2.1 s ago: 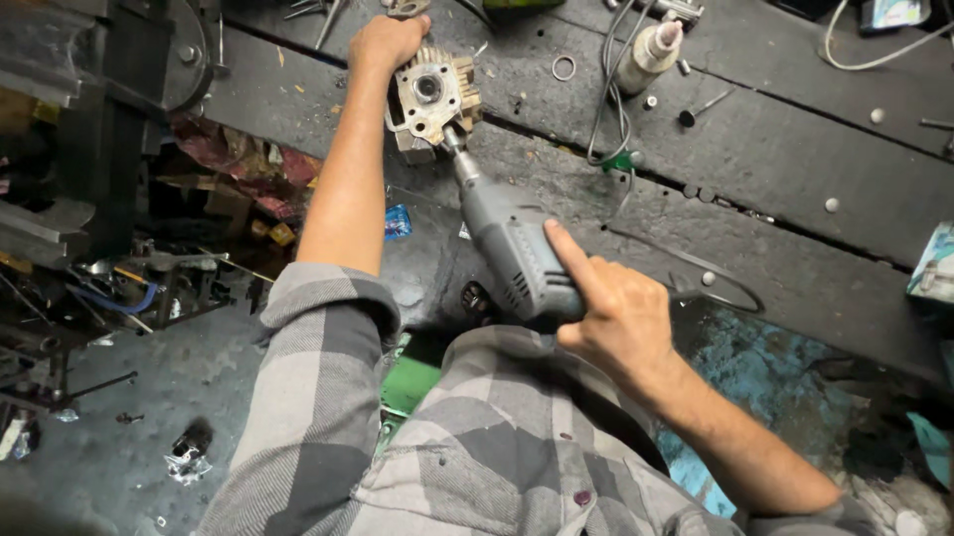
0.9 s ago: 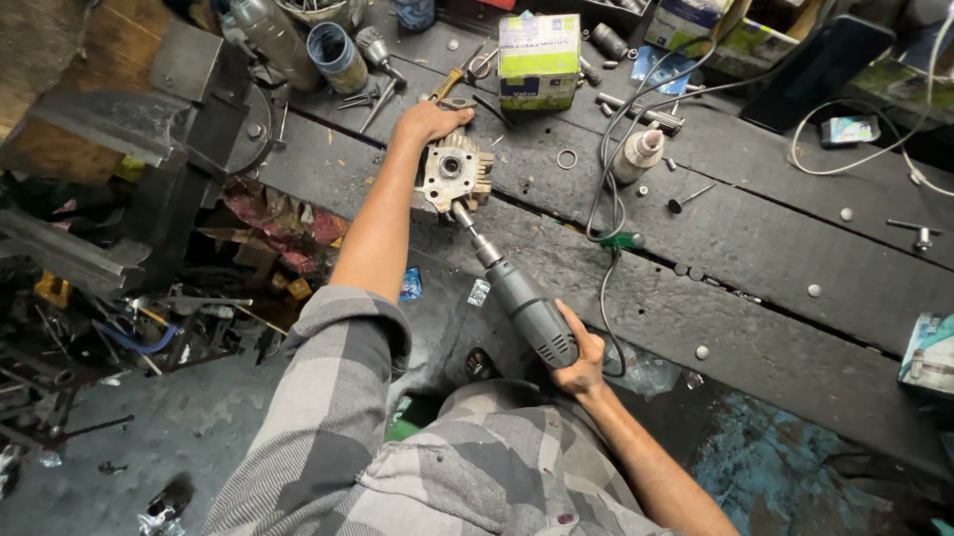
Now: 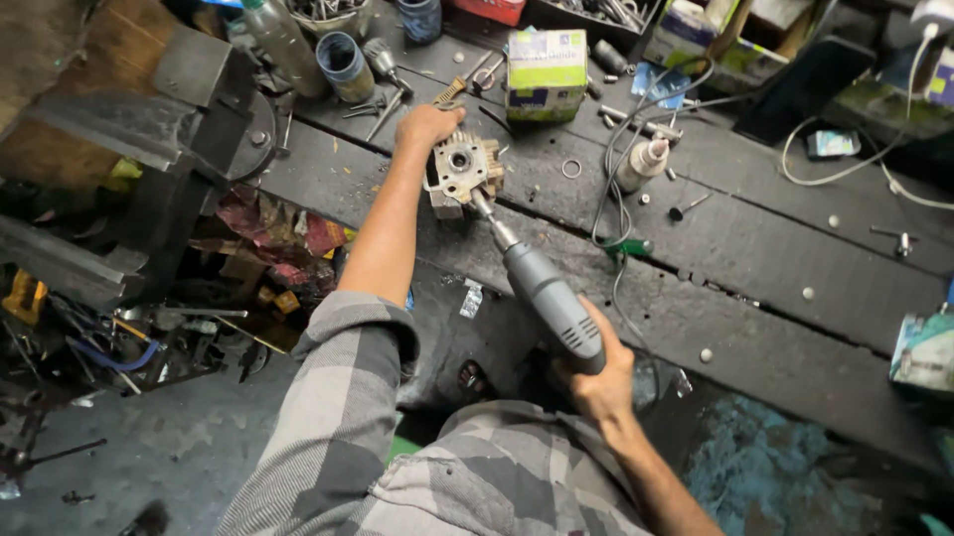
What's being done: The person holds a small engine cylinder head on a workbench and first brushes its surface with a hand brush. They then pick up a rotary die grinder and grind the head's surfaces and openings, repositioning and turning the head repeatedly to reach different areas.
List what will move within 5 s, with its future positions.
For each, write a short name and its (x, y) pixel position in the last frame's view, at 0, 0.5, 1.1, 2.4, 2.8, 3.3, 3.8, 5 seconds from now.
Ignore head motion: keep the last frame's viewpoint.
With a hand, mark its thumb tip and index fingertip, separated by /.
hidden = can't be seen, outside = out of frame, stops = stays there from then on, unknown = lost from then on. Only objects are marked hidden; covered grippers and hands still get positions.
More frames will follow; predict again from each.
small finned metal cylinder head: (462, 168) (464, 163) (460, 162) (449, 164) (447, 159) (451, 154) (446, 155) hidden
grey corded drill-style grinder: (549, 301) (531, 271) (544, 192) (520, 300) (513, 309) (520, 246) (578, 223) (797, 334)
left hand: (470, 108)/(435, 118) (472, 102)/(435, 112) (477, 102)/(439, 110) (489, 104)/(443, 112) (479, 100)/(430, 110) stops
right hand: (559, 360)/(582, 299) (584, 347)/(572, 258) (612, 213)/(567, 158) (530, 348)/(551, 295) (539, 372)/(548, 297) (581, 295)/(551, 217) (638, 285)/(601, 204) (823, 434)/(794, 385)

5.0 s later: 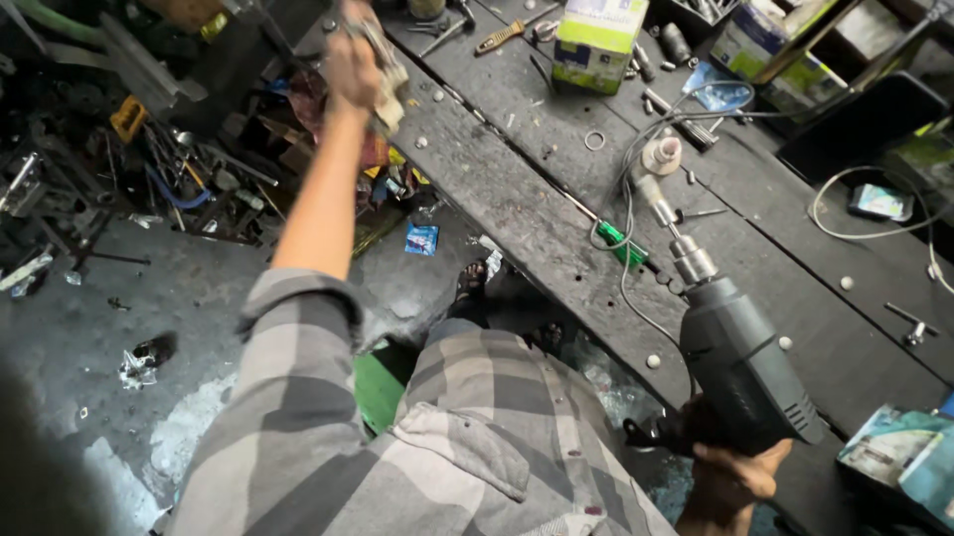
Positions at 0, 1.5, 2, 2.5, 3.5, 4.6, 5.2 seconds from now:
small finned metal cylinder head: hidden (433, 176) (444, 152) (446, 159) (449, 178) (385, 210) (352, 233)
grey corded drill-style grinder: (738, 357) (437, 135) (550, 192) (531, 178) (506, 155) stops
right hand: (719, 455)/(715, 404) (479, 195)/(439, 139) (545, 261)/(579, 197) (557, 244)/(538, 192) (502, 209)/(514, 178) (531, 233)/(525, 183) (526, 226)/(520, 179)

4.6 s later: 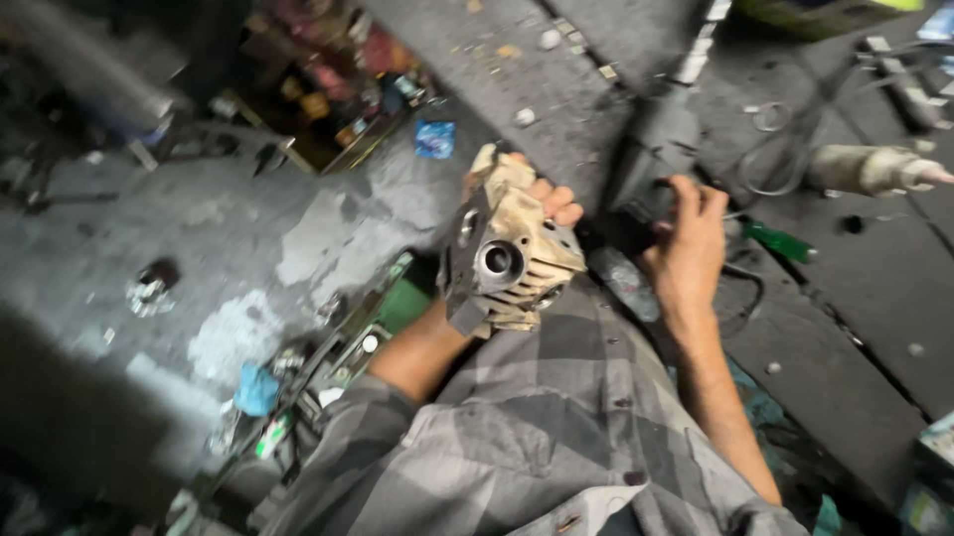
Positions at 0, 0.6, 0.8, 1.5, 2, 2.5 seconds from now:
small finned metal cylinder head: (510, 253) (471, 288) (463, 280) (474, 206) outside (537, 24)
left hand: (480, 170)/(511, 184) (433, 192)/(464, 218) (414, 184)/(448, 216) (420, 120)/(472, 136) outside (567, 0)/outside
right hand: (664, 236)/(672, 180) (665, 234)/(673, 181) (664, 235)/(671, 180) (631, 233)/(694, 169) (635, 222)/(688, 177) (638, 223)/(687, 178)

